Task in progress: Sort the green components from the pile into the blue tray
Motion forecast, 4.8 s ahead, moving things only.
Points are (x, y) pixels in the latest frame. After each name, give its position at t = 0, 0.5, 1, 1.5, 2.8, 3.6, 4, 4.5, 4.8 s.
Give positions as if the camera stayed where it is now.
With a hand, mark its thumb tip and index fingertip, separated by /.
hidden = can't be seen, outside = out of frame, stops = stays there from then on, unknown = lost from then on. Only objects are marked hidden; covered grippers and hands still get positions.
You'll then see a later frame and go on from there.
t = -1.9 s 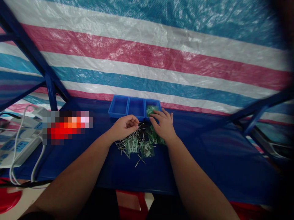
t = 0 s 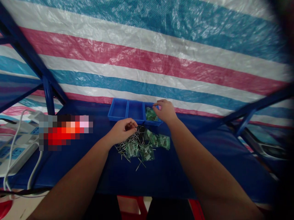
small bag of green components: (164, 142) (164, 143) (163, 113) (151, 112) (149, 115) (151, 113) hidden hidden hidden
small bag of green components: (150, 136) (150, 136) (150, 136) (150, 136) (150, 136) (150, 136) (154, 113) (149, 112) (151, 113)
right hand: (154, 106)/(153, 106) (167, 150)/(161, 138) (164, 114)/(165, 112) (152, 107)/(152, 105) (148, 111)/(146, 112) (150, 139)/(146, 133) (159, 111)/(159, 107) (148, 113)/(145, 110) (154, 116)/(151, 110)

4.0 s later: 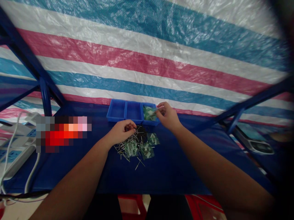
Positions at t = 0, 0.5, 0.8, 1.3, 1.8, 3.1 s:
small bag of green components: (154, 139) (154, 139) (154, 139) (154, 139) (160, 122) (149, 113)
left hand: (135, 130)/(135, 129) (135, 130)/(136, 128) (135, 130)/(136, 128) (135, 131)/(136, 129) (135, 131)/(136, 129) (134, 142)/(134, 137)
right hand: (156, 111)/(156, 107) (145, 113)/(143, 110) (151, 116)/(149, 110) (157, 144)/(150, 137) (165, 122)/(164, 118) (148, 146)/(150, 145)

